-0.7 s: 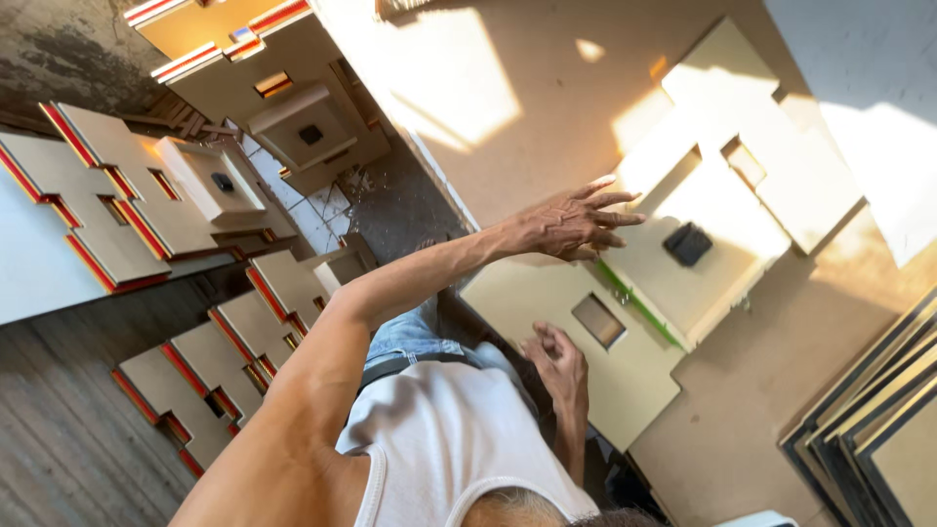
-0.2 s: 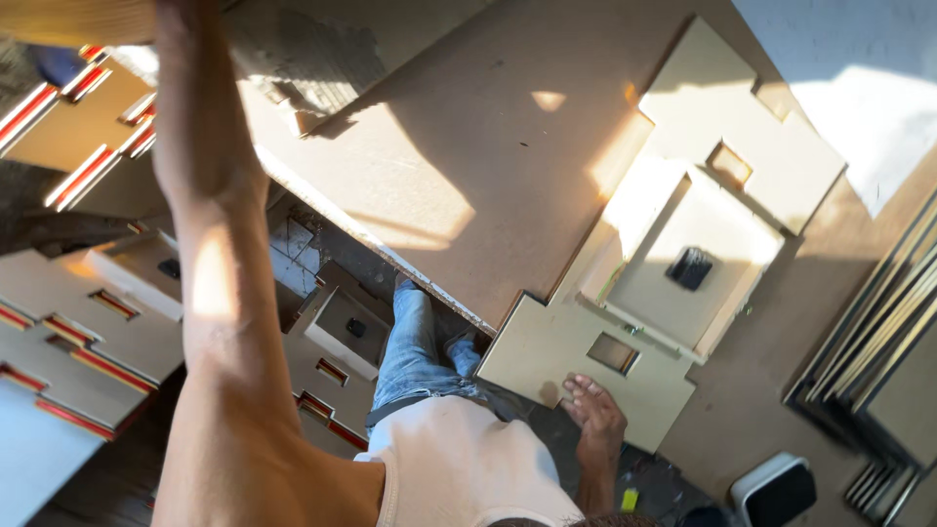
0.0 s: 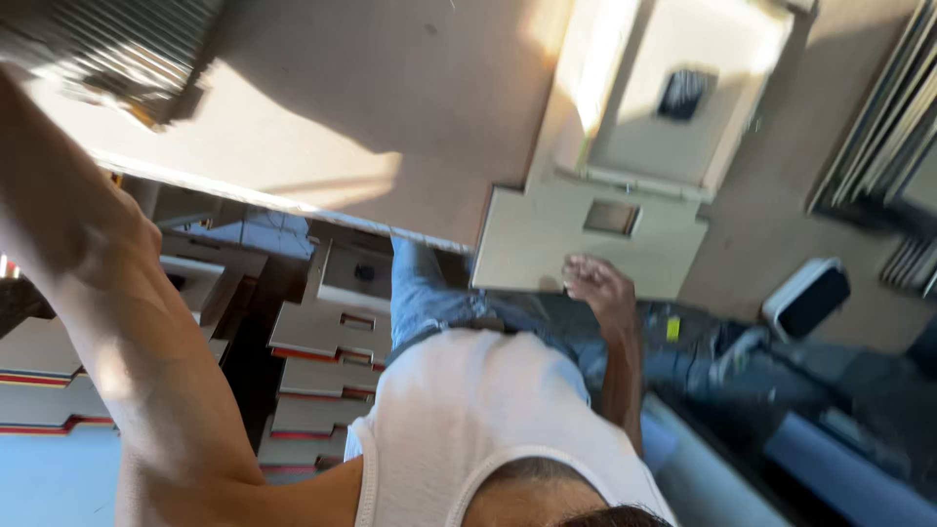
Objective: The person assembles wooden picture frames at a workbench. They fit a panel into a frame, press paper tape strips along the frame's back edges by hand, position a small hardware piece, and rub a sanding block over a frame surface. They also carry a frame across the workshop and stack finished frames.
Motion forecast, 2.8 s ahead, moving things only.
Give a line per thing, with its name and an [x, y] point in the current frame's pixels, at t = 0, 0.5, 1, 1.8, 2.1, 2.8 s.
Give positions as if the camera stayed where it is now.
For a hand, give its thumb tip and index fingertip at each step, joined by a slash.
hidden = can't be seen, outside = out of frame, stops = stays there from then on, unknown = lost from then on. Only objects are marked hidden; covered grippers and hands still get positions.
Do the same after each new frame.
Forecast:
curled strip of brown paper tape: hidden [584, 279] [677, 309] [750, 317] [772, 297] [764, 291]
left hand: [81, 43]/[19, 17] [568, 283]/[564, 250] [667, 320]/[677, 292] [761, 330]/[774, 314] [783, 308]/[814, 292] [777, 289]/[800, 258]
right hand: [570, 279]/[572, 258] [574, 310]/[607, 278] [665, 324]/[697, 294] [741, 333]/[748, 331] [757, 313]/[759, 316] [750, 317]/[750, 318]

